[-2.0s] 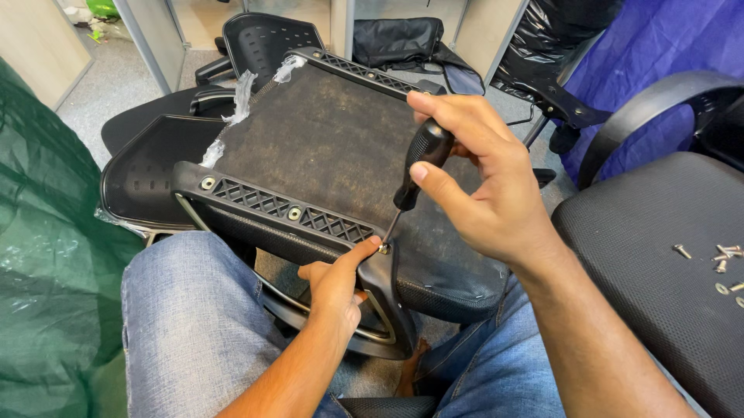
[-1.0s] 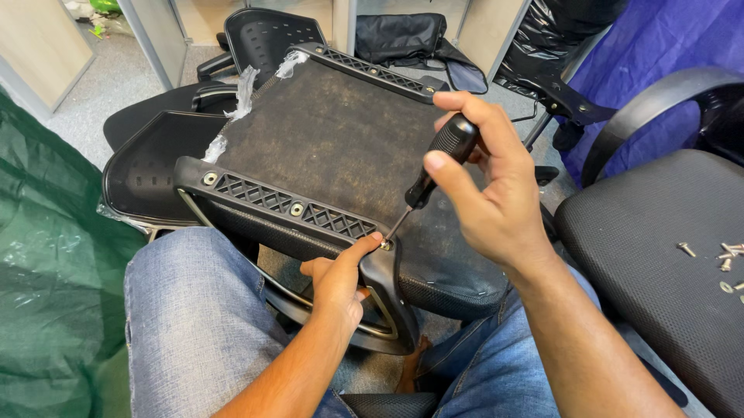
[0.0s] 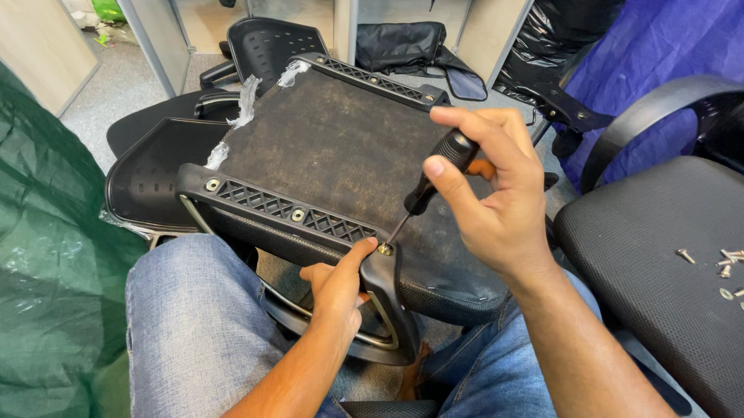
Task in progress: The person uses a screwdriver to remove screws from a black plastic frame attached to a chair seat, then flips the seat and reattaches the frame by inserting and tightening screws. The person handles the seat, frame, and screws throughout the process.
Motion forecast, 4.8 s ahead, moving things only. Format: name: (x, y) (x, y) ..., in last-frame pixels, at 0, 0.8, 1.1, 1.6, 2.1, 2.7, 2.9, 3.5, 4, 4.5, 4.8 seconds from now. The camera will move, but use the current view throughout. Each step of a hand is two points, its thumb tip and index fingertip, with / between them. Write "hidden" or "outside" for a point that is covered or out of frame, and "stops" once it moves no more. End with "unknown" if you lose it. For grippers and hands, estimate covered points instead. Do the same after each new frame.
small metal screw: (385, 247) (384, 248) (385, 248) (385, 249) (386, 247) (399, 254) (404, 262) (385, 252) (379, 244) stops
left hand: (372, 239)/(330, 254) (371, 239)/(327, 253) (371, 239)/(326, 255) (370, 239)/(328, 254) (377, 246)/(330, 255) (377, 242)/(340, 252) (378, 246)/(362, 248) (379, 244)/(333, 254) (378, 244)/(329, 258) stops
right hand: (427, 168)/(436, 116) (439, 155)/(449, 109) (459, 164)/(463, 104) (444, 159)/(442, 107) (417, 165)/(425, 112) (409, 183)/(431, 116) (434, 186)/(442, 106) (425, 181)/(426, 118) (420, 186)/(426, 127) (421, 190)/(431, 122) (432, 194)/(436, 127)

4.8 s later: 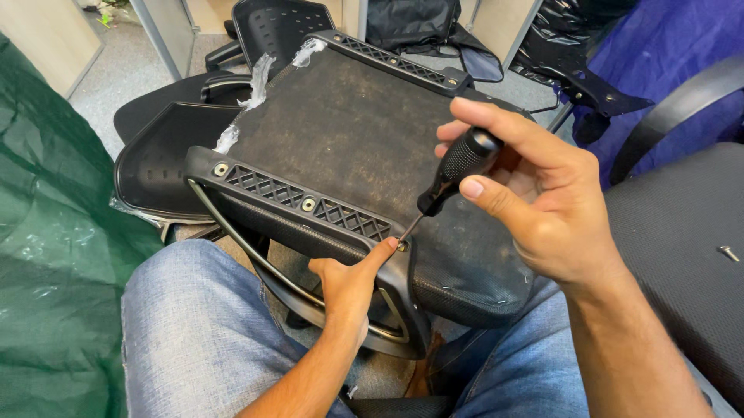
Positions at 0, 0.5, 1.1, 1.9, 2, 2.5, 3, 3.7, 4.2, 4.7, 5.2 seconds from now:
black-handled screwdriver: (448, 180) (446, 175) (449, 175) (433, 181) (433, 182) (430, 182) (429, 175) (450, 170) (449, 171) (448, 171) (442, 170)
right hand: (463, 188)/(469, 113) (449, 179)/(461, 109) (433, 153)/(454, 100) (457, 153)/(442, 116) (459, 160)/(441, 122) (446, 162)/(438, 120) (434, 166)/(436, 103) (447, 134)/(462, 88) (452, 145)/(470, 89) (449, 145)/(474, 88) (449, 143)/(462, 91)

